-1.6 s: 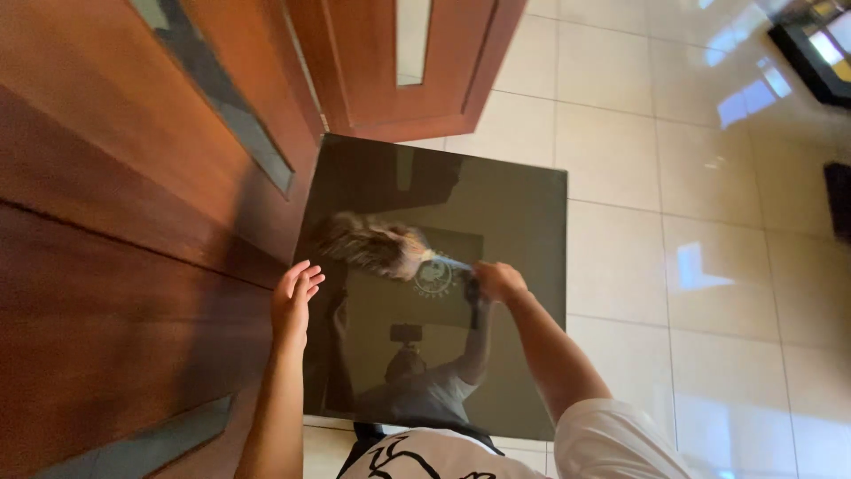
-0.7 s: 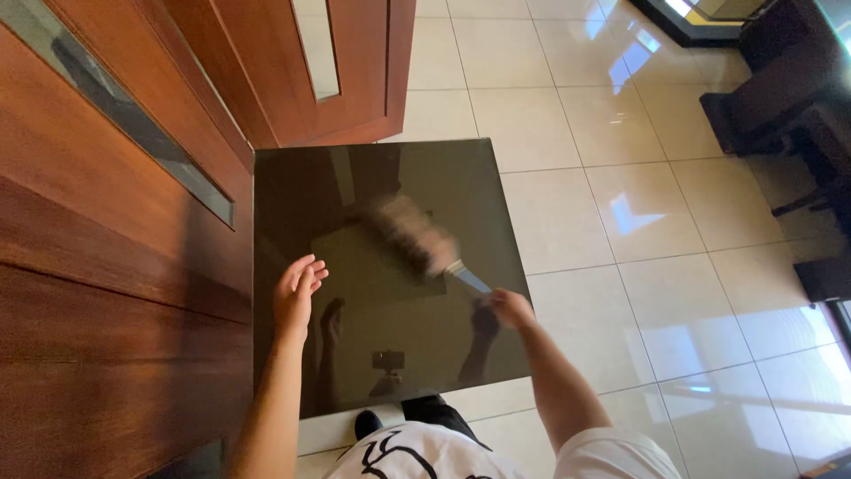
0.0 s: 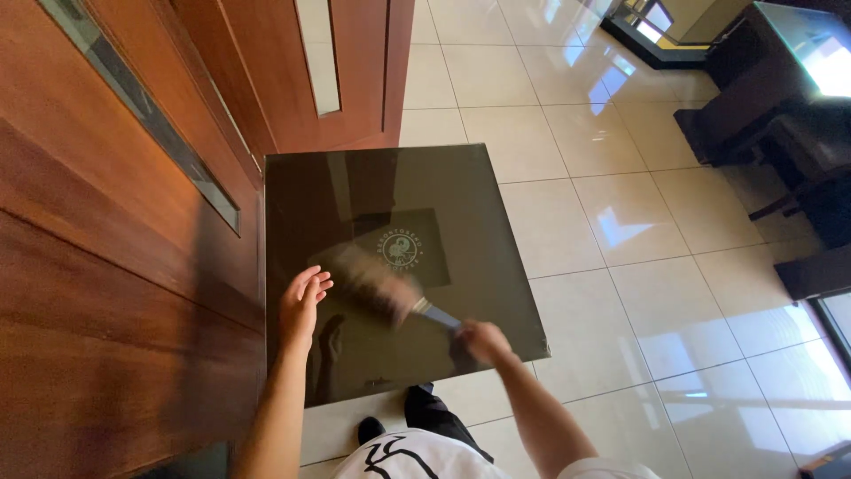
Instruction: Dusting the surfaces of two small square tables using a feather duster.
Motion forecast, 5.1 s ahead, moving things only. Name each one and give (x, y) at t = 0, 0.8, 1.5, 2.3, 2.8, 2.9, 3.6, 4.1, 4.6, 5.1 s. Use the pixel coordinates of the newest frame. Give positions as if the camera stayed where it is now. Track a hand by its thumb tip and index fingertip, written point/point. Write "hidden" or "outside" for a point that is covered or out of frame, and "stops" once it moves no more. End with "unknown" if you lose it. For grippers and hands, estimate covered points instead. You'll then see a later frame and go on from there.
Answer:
brown feather duster with blue handle: (391, 293) (464, 264) (537, 270) (542, 284) (548, 289) (557, 287) (528, 284) (473, 269) (367, 355) (423, 273)
left hand: (315, 279)/(320, 269) (317, 293)/(322, 280) (402, 299)/(403, 286) (462, 317)/(460, 304) (457, 320)/(453, 307) (452, 321)/(450, 308) (416, 312)/(416, 300) (347, 300)/(350, 288) (315, 287)/(320, 275) (303, 289)/(308, 278)
right hand: (464, 335)/(463, 334) (489, 339)/(491, 342) (554, 345)/(554, 350) (575, 353)/(574, 359) (592, 364)/(592, 368) (594, 361)/(597, 367) (565, 356)/(563, 361) (520, 331)/(521, 335) (455, 352)/(452, 351) (479, 343)/(481, 342)

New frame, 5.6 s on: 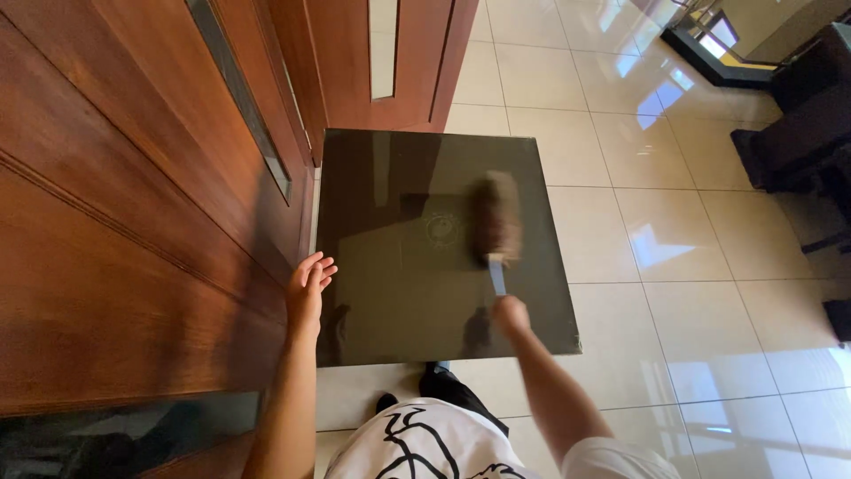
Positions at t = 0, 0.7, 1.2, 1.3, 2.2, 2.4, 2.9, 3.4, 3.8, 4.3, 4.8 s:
brown feather duster with blue handle: (497, 232) (464, 217) (517, 194) (486, 194) (351, 182) (397, 150) (526, 170) (423, 259) (478, 220) (526, 235) (391, 315)
left hand: (317, 265)/(323, 254) (327, 254)/(332, 245) (349, 225)/(352, 219) (354, 222)/(357, 216) (335, 224)/(336, 222) (333, 226)/(334, 222) (354, 221)/(356, 218) (368, 226)/(372, 221) (364, 235)/(369, 229) (361, 241)/(366, 234) (355, 249)/(361, 241)
right hand: (497, 310)/(500, 310) (484, 294)/(486, 294) (508, 258)/(508, 265) (490, 260)/(491, 266) (414, 214)/(420, 216) (420, 211)/(425, 216) (510, 233)/(513, 239) (490, 286)/(492, 286) (491, 305)/(495, 304) (520, 306)/(518, 313) (467, 340)/(470, 340)

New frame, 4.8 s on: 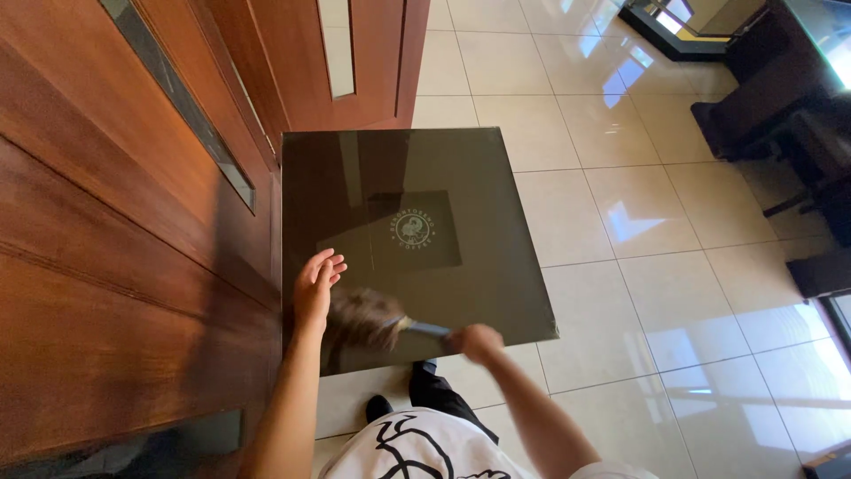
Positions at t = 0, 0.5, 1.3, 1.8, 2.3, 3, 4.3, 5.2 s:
brown feather duster with blue handle: (375, 321) (429, 261) (419, 312) (522, 279) (517, 303) (521, 357) (570, 330) (566, 315)
left hand: (328, 259)/(334, 250) (336, 263)/(342, 252) (384, 292)/(386, 280) (419, 323)/(419, 309) (441, 350)/(438, 334) (437, 349)/(435, 334) (362, 273)/(366, 264) (369, 258)/(376, 250)
right hand: (455, 338)/(459, 338) (475, 332)/(477, 339) (496, 356)/(491, 355) (550, 357)/(547, 350) (578, 363)/(571, 355) (622, 364)/(614, 357) (607, 345)/(613, 344) (599, 315)/(603, 312)

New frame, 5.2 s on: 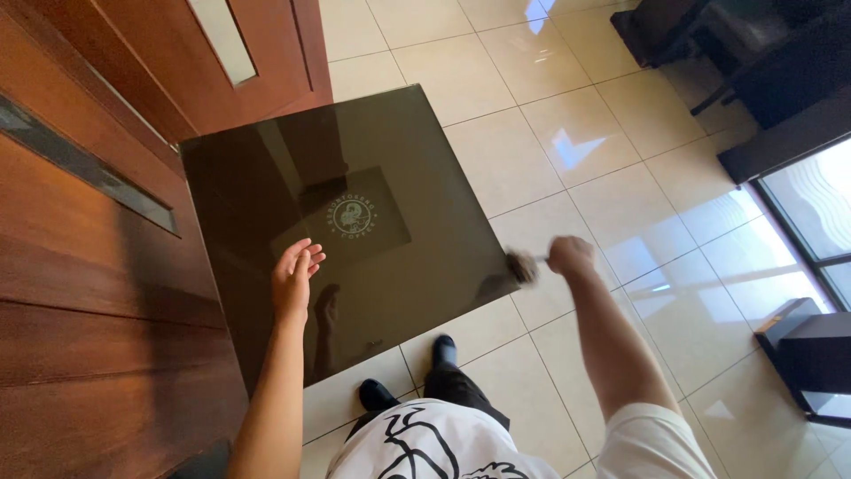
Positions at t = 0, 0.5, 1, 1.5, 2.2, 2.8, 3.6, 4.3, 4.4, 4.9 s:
brown feather duster with blue handle: (523, 266) (513, 253) (476, 186) (442, 96) (412, 52) (248, 97) (216, 109) (245, 295) (223, 222) (242, 293)
left hand: (305, 252)/(312, 241) (304, 232)/(309, 222) (316, 184)/(319, 177) (321, 178)/(322, 173) (287, 208)/(288, 204) (224, 252)/(227, 246) (175, 254)/(181, 246) (151, 248)/(157, 239) (150, 250)/(156, 241) (144, 244)/(151, 234)
right hand: (554, 260)/(558, 256) (544, 222)/(546, 222) (506, 177)/(502, 179) (476, 121)/(472, 124) (448, 76)/(447, 75) (308, 102)/(309, 103) (272, 136)/(284, 136) (265, 228)/(261, 240) (257, 185)/(255, 191) (269, 217)/(260, 225)

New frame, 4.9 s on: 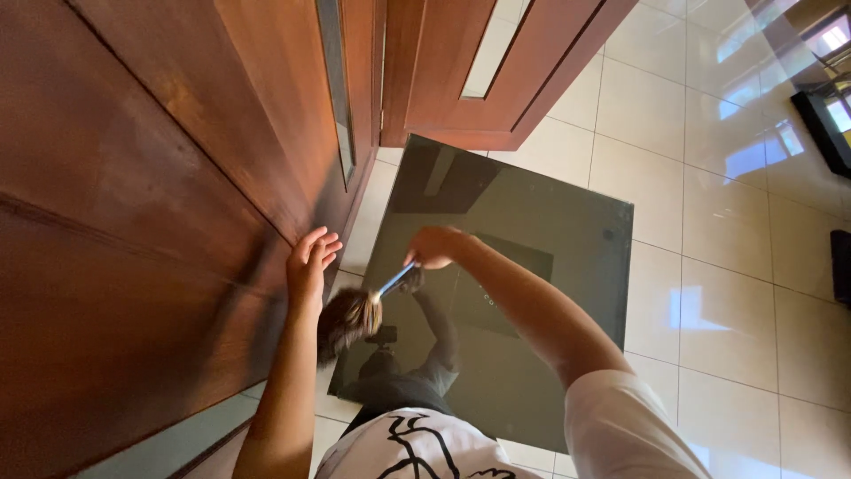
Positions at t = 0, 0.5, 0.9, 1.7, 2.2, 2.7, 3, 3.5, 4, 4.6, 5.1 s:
brown feather duster with blue handle: (356, 314) (356, 313) (399, 146) (452, 155) (618, 218) (601, 294) (576, 380) (588, 419) (595, 383) (488, 435) (465, 429)
left hand: (321, 239)/(327, 230) (323, 245)/(330, 236) (313, 245)/(319, 235) (340, 253)/(345, 244) (407, 264)/(411, 255) (457, 288)/(461, 279) (474, 294)/(478, 285) (471, 301)/(476, 292) (405, 311)/(413, 300) (346, 330)/(357, 317) (330, 331)/(341, 317)
right hand: (418, 265)/(404, 264) (413, 267)/(408, 267) (422, 188)/(424, 184) (502, 205)/(507, 203) (626, 269)/(631, 268) (607, 353)/(607, 354) (612, 373)/(612, 379) (626, 406)/(633, 411) (626, 439)/(621, 437) (546, 456)/(550, 456) (530, 456)/(528, 451)

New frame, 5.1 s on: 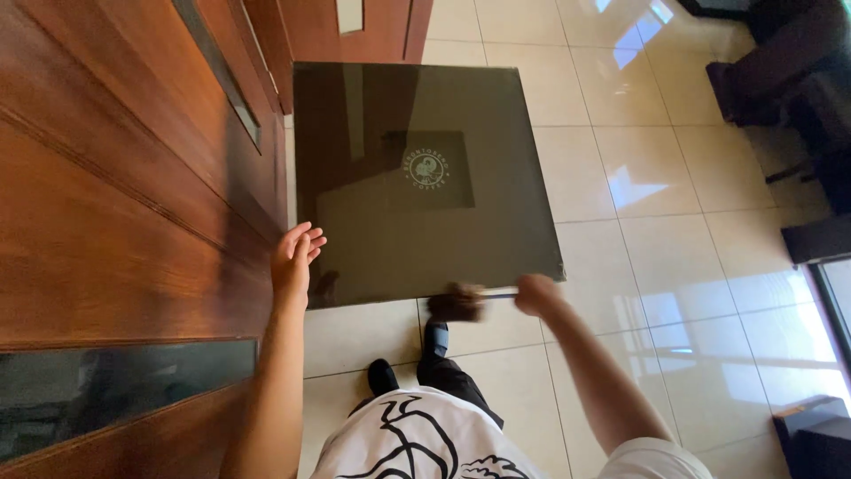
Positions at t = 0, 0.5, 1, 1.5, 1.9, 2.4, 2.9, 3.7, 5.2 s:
brown feather duster with blue handle: (461, 302) (344, 310) (407, 264) (470, 208) (415, 219) (387, 205) (530, 126) (514, 120) (500, 174)
left hand: (305, 235)/(311, 223) (298, 233)/(305, 221) (299, 229)/(306, 217) (329, 217)/(334, 207) (337, 210)/(341, 200) (338, 196)/(340, 187) (328, 190)/(329, 182) (332, 187)/(332, 182) (343, 207)/(347, 199)
right hand: (522, 296)/(519, 295) (421, 298)/(423, 299) (503, 301)/(498, 303) (486, 285)/(484, 284) (492, 268)/(495, 269) (460, 248)/(463, 249) (522, 189)/(522, 199) (513, 180)/(509, 181) (514, 246)/(512, 252)

